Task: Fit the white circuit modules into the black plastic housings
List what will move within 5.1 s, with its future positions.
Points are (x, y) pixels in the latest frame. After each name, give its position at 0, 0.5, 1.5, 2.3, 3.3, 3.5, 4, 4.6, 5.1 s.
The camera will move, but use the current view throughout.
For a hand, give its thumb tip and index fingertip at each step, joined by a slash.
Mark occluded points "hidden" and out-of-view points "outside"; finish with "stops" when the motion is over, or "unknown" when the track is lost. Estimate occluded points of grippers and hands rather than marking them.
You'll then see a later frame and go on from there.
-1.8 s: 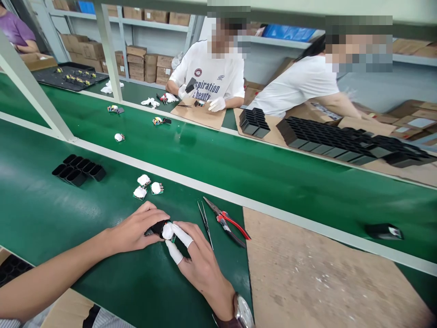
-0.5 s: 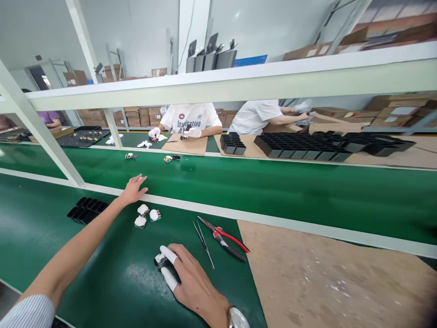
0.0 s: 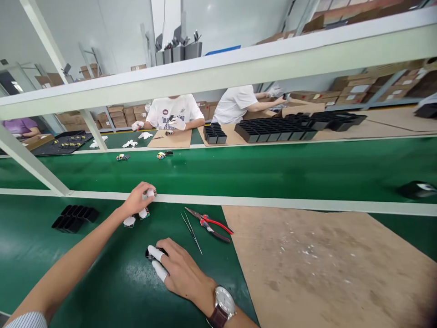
black plastic housing: (150, 254) (146, 246) (130, 228) (135, 230) (139, 221) (140, 204) (127, 185) stops
white circuit module: (150, 252) (149, 246) (134, 221) (133, 226) hidden hidden (126, 182) stops
white circuit module: (151, 192) (158, 217) (158, 217) (158, 217) (158, 217) (158, 217) (158, 217) (156, 218) (157, 237)
left hand: (152, 196)/(155, 193) (152, 246)/(156, 231) (154, 261)/(157, 243) (153, 255)/(158, 252) (145, 227)/(146, 231) (142, 208)/(140, 207) (125, 182)/(123, 177) (99, 220)/(95, 222) (148, 249)/(148, 244)
right hand: (158, 262)/(150, 252) (159, 257)/(152, 243) (169, 257)/(157, 254) (163, 258)/(156, 238) (164, 252)/(156, 232) (163, 251)/(156, 238) (166, 253)/(158, 244) (163, 230)/(154, 219) (162, 248)/(156, 230)

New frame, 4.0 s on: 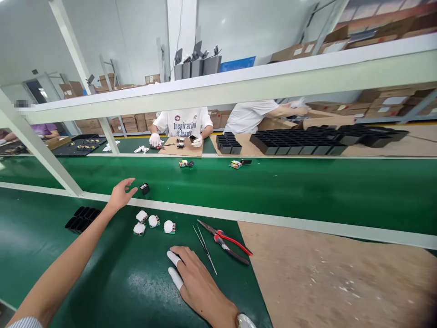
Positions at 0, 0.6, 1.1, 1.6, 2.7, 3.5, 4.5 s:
white circuit module: (169, 227) (167, 228) (167, 249) (171, 255) (164, 260) (163, 259) (165, 255)
black plastic housing: hidden hidden (152, 252) (158, 252) (156, 259) (157, 263) (162, 257)
metal tweezers: (204, 249) (204, 249) (204, 249) (204, 249) (204, 249) (204, 249) (188, 256)
left hand: (137, 187)/(135, 181) (110, 224)/(106, 225) (158, 261)/(159, 256) (159, 268)/(163, 236) (163, 266)/(166, 247) (166, 273)/(169, 252) (163, 263)/(165, 242)
right hand: (176, 267)/(168, 257) (174, 241)/(165, 229) (173, 262)/(167, 241) (179, 260)/(170, 244) (173, 270)/(166, 249) (169, 273)/(166, 262) (191, 261)/(182, 264)

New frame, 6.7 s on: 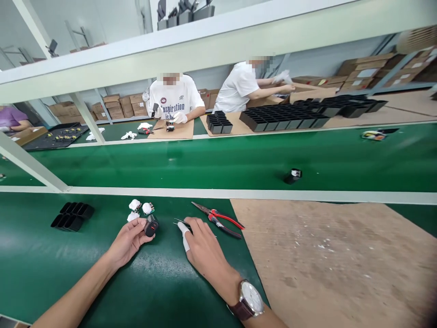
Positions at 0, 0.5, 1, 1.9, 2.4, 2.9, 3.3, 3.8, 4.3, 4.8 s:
black plastic housing: (151, 226) (128, 179) (308, 181) stops
white circuit module: (148, 209) (148, 209) (148, 209) (169, 249) (172, 244) (171, 242) (171, 238) (161, 246) stops
black plastic housing: hidden hidden hidden (143, 240) (154, 238) (152, 239) (156, 244) (155, 245) (157, 247) (157, 249)
left hand: (148, 223)/(147, 226) (134, 179)/(129, 181) (90, 195)/(86, 192) (144, 252)/(142, 253) (158, 253)/(158, 227) (156, 248)/(157, 223) (159, 256)/(160, 234) (160, 251)/(161, 233) (160, 253)/(165, 236) (164, 256)/(167, 238)
right hand: (190, 235)/(180, 229) (198, 226)/(188, 219) (186, 232)/(178, 225) (169, 257)/(160, 233) (181, 251)/(169, 236) (180, 246)/(171, 231) (181, 244)/(171, 230) (175, 254)/(164, 236) (174, 254)/(164, 238) (164, 259)/(167, 255)

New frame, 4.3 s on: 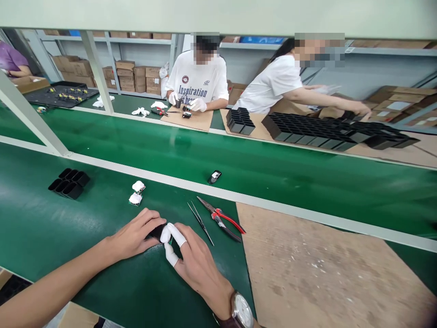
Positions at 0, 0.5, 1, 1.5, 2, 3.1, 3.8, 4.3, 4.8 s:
white circuit module: (165, 234) (164, 231) (160, 225) (159, 227) (157, 227) (175, 224) hidden hidden (176, 167)
black plastic housing: (157, 231) (158, 232) (156, 228) (154, 230) (154, 232) (166, 228) (233, 242) (178, 171) (176, 171)
metal tweezers: (201, 222) (201, 222) (196, 220) (187, 229) (188, 234) (192, 223) (197, 218) (198, 216) (201, 221)
left hand: (159, 237)/(167, 222) (162, 240)/(169, 225) (159, 236)/(165, 221) (162, 241)/(168, 223) (161, 238)/(171, 223) (157, 236)/(165, 233) (154, 202)/(152, 201) (137, 163)/(139, 158) (113, 156)/(111, 149)
right hand: (174, 241)/(168, 225) (164, 245)/(167, 241) (203, 226)/(193, 218) (191, 235)/(182, 240) (186, 240)/(175, 243) (196, 228)/(186, 219) (203, 223)/(193, 211) (202, 223)/(191, 215) (179, 242)/(167, 232)

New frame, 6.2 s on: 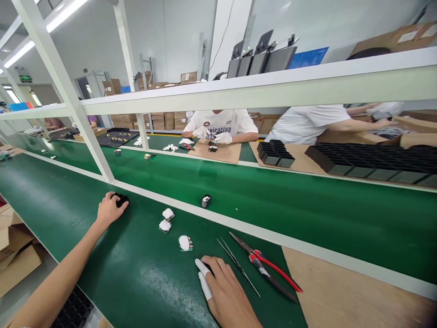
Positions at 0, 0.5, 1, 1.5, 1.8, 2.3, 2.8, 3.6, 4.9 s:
white circuit module: (185, 243) (185, 243) (189, 249) (196, 261) (198, 261) (204, 255) (194, 262) stops
black plastic housing: hidden hidden (139, 225) (179, 252) (184, 252) (183, 253) (183, 257) (185, 260) (184, 264)
cluster of black plastic housings: (119, 201) (139, 211) stops
left hand: (127, 202)/(121, 202) (147, 213)/(139, 204) (141, 236)/(140, 237) (181, 264)/(189, 247) (183, 275)/(190, 238) (183, 280)/(190, 246) (188, 268)/(192, 250) (191, 276)/(196, 255) (187, 275)/(195, 265)
right hand: (212, 280)/(198, 271) (209, 276)/(197, 264) (193, 257)/(189, 250) (203, 272)/(195, 252) (209, 273)/(197, 251) (214, 265)/(209, 248) (207, 277)/(199, 259) (203, 277)/(197, 267) (224, 263)/(222, 245)

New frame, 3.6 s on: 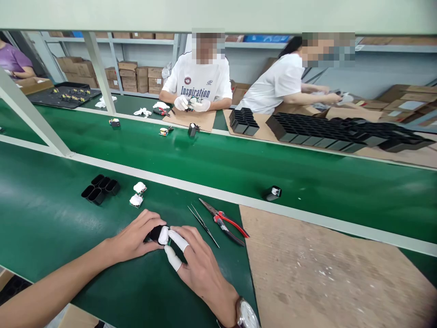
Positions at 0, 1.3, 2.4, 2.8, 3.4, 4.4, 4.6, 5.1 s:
white circuit module: (164, 235) (163, 234) (164, 234) (164, 234) (165, 234) (143, 163) (140, 154) (148, 159)
black plastic housing: (156, 234) (156, 237) (155, 236) (156, 236) (164, 235) (139, 156) (140, 159) (148, 162)
white circuit module: (136, 200) (136, 200) (136, 200) (136, 200) (136, 200) (136, 200) (136, 200) (139, 211)
metal tweezers: (203, 225) (202, 222) (191, 239) (191, 237) (194, 225) (193, 220) (193, 220) (200, 226)
left hand: (162, 244)/(168, 225) (159, 244)/(167, 234) (163, 244)/(165, 232) (163, 243)/(165, 233) (158, 242)/(167, 242) (143, 153)/(139, 154) (140, 156)/(136, 154) (128, 197)/(130, 187)
right hand: (174, 245)/(168, 238) (193, 227)/(192, 212) (188, 243)/(182, 253) (192, 242)/(186, 252) (199, 229)/(189, 217) (199, 226)/(190, 214) (200, 225)/(190, 214) (180, 230)/(172, 219)

